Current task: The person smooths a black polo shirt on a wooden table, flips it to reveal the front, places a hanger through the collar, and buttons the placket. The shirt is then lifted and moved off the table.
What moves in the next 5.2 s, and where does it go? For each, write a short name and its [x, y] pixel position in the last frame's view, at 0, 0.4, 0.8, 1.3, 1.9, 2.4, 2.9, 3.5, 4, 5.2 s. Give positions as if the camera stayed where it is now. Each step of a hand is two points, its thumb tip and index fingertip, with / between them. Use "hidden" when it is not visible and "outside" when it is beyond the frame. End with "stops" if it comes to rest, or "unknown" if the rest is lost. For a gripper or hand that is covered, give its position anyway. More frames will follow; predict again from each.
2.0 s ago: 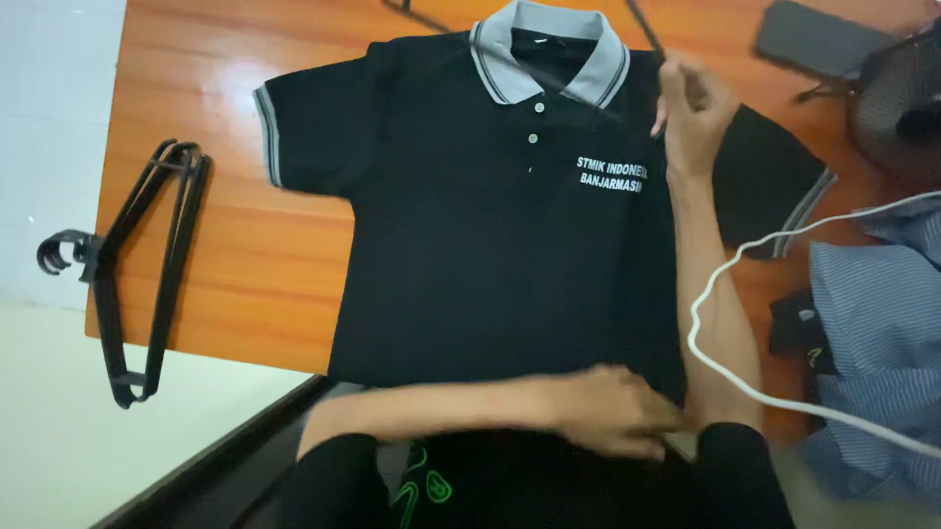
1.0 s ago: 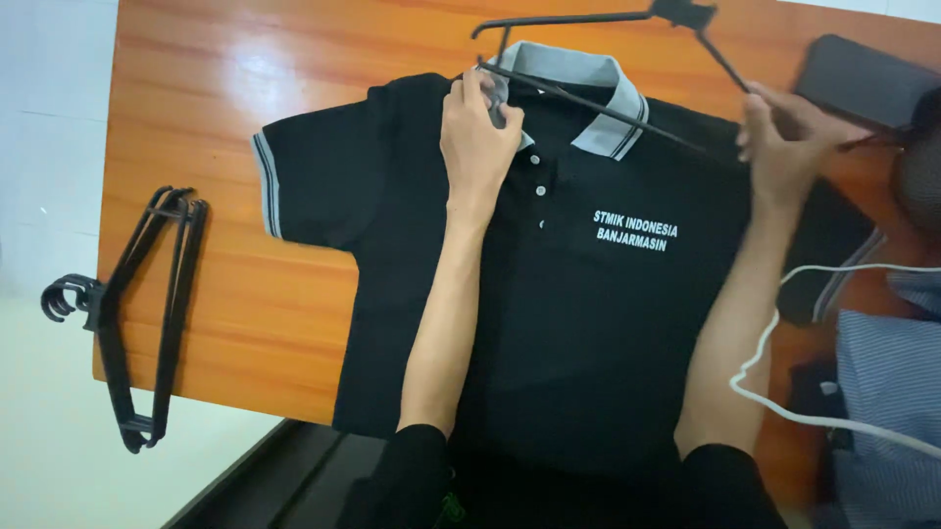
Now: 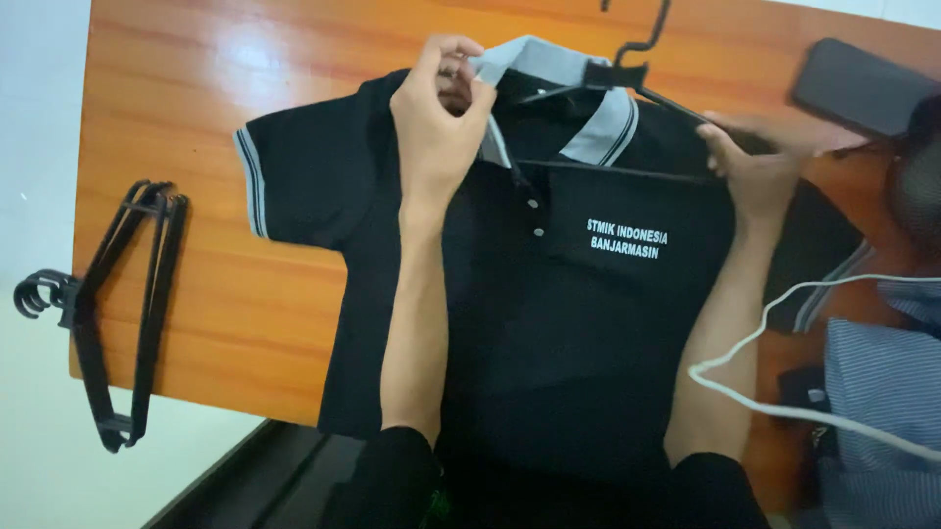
black polo shirt with gray collar: [515, 279] [504, 283] [501, 279] [526, 304] [530, 317] [543, 307] [544, 302] [571, 322] [571, 335] [533, 335]
black plastic hanger: [610, 103] [551, 90] [554, 67] [553, 150] [567, 174] [525, 125] [509, 101] [663, 152] [696, 117] [586, 51]
left hand: [486, 83]/[479, 52] [520, 80]/[511, 46] [518, 86]/[505, 41] [546, 149]/[538, 103] [573, 175]/[563, 139] [531, 103]/[517, 83] [525, 111]/[507, 88] [631, 191]/[635, 148] [519, 130]/[537, 106] [495, 132]/[496, 98]
right hand: [704, 120]/[715, 117] [624, 126]/[633, 105] [617, 117]/[610, 139] [612, 147]/[582, 152] [639, 163]/[632, 136] [716, 135]/[691, 120] [758, 109]/[745, 93] [624, 172]/[643, 103] [669, 123]/[680, 89] [605, 93]/[618, 54]

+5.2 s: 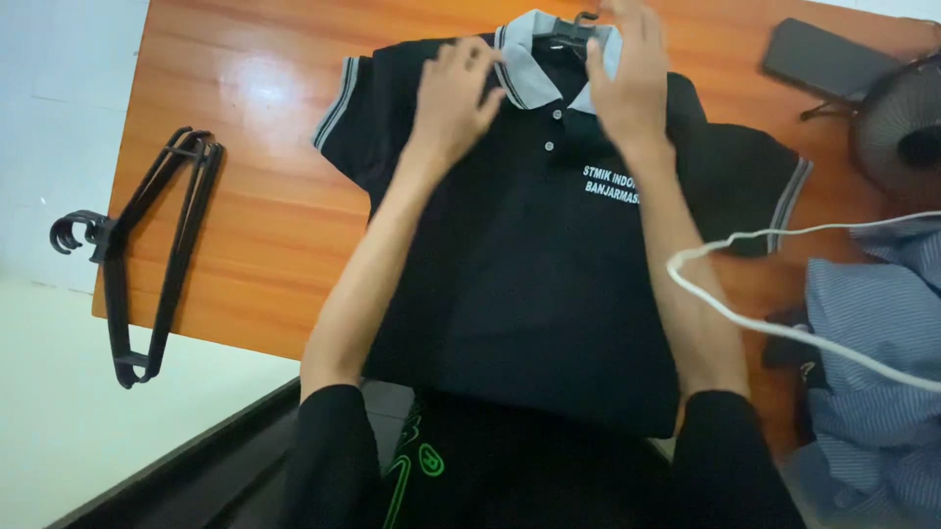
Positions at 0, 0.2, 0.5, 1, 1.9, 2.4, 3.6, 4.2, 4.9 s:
black polo shirt with gray collar: [532, 235] [533, 227] [530, 214] [536, 209] stops
left hand: [499, 88]/[501, 54] [543, 132]/[554, 107] [546, 131]/[551, 104] [546, 141]/[562, 133] [552, 139]/[557, 131] [553, 140]/[552, 131] [555, 133]/[555, 126] [551, 140]/[546, 137] [549, 144]/[547, 140]
right hand: [593, 43]/[602, 5] [553, 119]/[569, 127] [551, 144]/[573, 143] [560, 152]/[575, 139] [568, 148]/[566, 140] [562, 145]/[569, 133] [559, 145]/[566, 141] [559, 149]/[565, 142] [557, 152]/[563, 148]

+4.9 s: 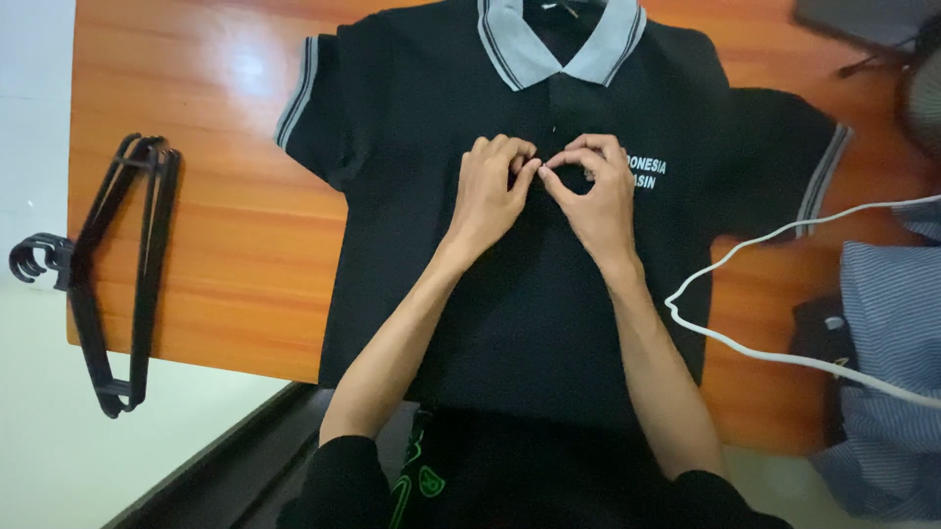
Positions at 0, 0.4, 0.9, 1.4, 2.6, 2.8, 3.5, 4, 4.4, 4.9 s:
black polo shirt with gray collar: [532, 228] [533, 228] [532, 231] [535, 228] [520, 213] [524, 205] [527, 217] [521, 223] [521, 230] [518, 245]
left hand: [538, 164]/[535, 160] [542, 164]/[538, 161] [543, 165]/[539, 157] [527, 165]/[537, 143] [536, 130]/[540, 111] [535, 122]/[540, 110] [544, 135]/[543, 124] [543, 141]/[538, 131] [536, 139]/[535, 129] [529, 148]/[528, 138]
right hand: [547, 171]/[553, 167] [551, 170]/[555, 168] [552, 170]/[556, 168] [540, 155]/[560, 142] [557, 132]/[560, 125] [554, 130]/[556, 126] [563, 135]/[552, 126] [549, 152]/[548, 137] [540, 150]/[543, 137] [537, 155]/[538, 146]

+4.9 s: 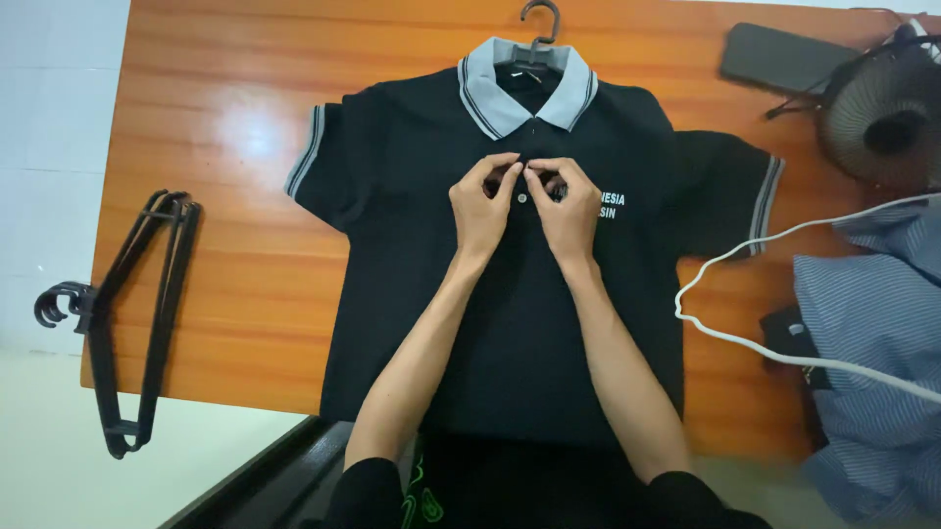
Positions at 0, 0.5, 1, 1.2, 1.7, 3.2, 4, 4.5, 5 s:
left hand: [520, 168]/[518, 159] [515, 165]/[517, 157] [514, 167]/[518, 159] [514, 168]/[517, 160] [515, 169]/[519, 161] [522, 151]/[519, 153] [524, 138]/[531, 134] [538, 153]/[541, 136] [532, 151]/[530, 148]
right hand: [528, 174]/[528, 165] [525, 173]/[531, 171] [525, 175]/[531, 173] [527, 174]/[532, 174] [531, 172]/[532, 174] [552, 168]/[558, 156] [549, 160]/[549, 146] [549, 159]/[551, 146] [564, 165]/[562, 153]

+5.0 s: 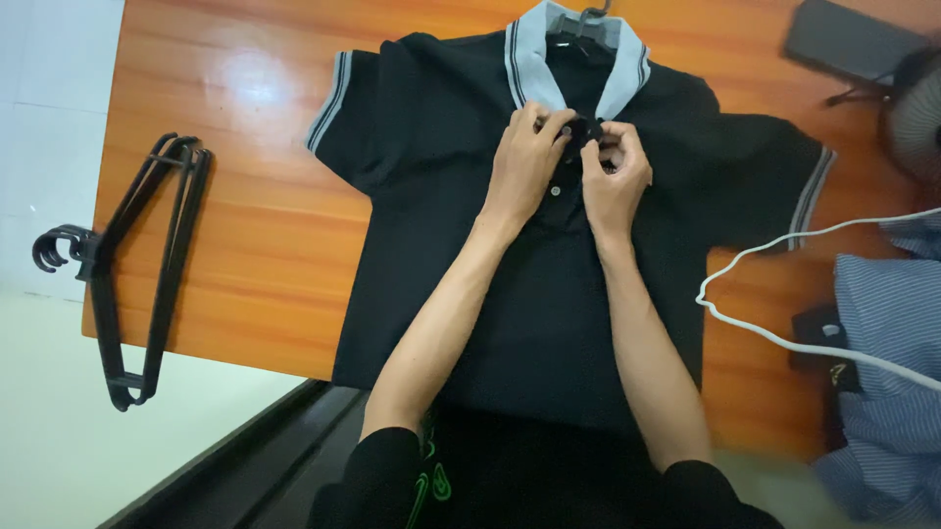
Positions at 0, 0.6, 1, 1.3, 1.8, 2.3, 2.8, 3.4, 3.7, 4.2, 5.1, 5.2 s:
left hand: [567, 125]/[566, 122] [575, 127]/[579, 99] [553, 115]/[556, 104] [565, 133]/[575, 114] [573, 128]/[577, 104] [571, 123]/[573, 113] [568, 124]/[571, 117] [571, 128]/[572, 122] [570, 130]/[572, 125] [568, 130]/[570, 125] [569, 129]/[564, 120] [569, 126]/[562, 121]
right hand: [596, 143]/[596, 130] [591, 136]/[591, 123] [590, 136]/[590, 122] [588, 136]/[589, 122] [586, 131]/[581, 127] [577, 132]/[578, 126] [576, 130]/[583, 126] [584, 129]/[584, 133] stops

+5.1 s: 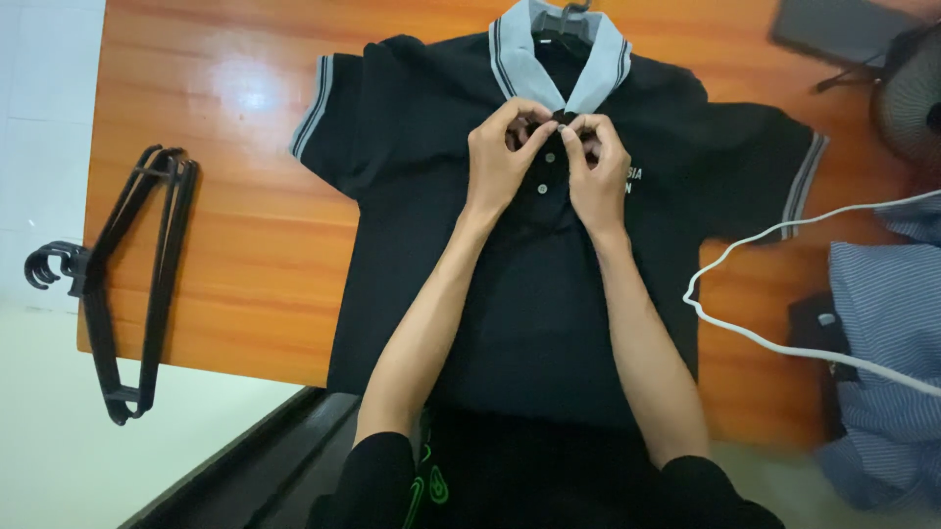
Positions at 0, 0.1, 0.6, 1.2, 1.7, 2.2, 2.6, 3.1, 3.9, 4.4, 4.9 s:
left hand: [555, 124]/[550, 115] [555, 121]/[547, 116] [540, 123]/[548, 97] [498, 106]/[469, 64] [495, 108]/[462, 66] [499, 105]/[469, 97] [498, 111]/[467, 98] [498, 101]/[463, 99] [511, 110]/[498, 106] [511, 124]/[496, 93] [515, 121]/[499, 93]
right hand: [570, 129]/[567, 131] [569, 130]/[569, 131] [587, 128]/[590, 109] [587, 138]/[627, 98] [583, 137]/[616, 94] [581, 136]/[614, 92] [582, 139]/[619, 94] [584, 138]/[615, 92] [579, 140]/[594, 108] [572, 142]/[597, 102] [572, 143]/[586, 110]

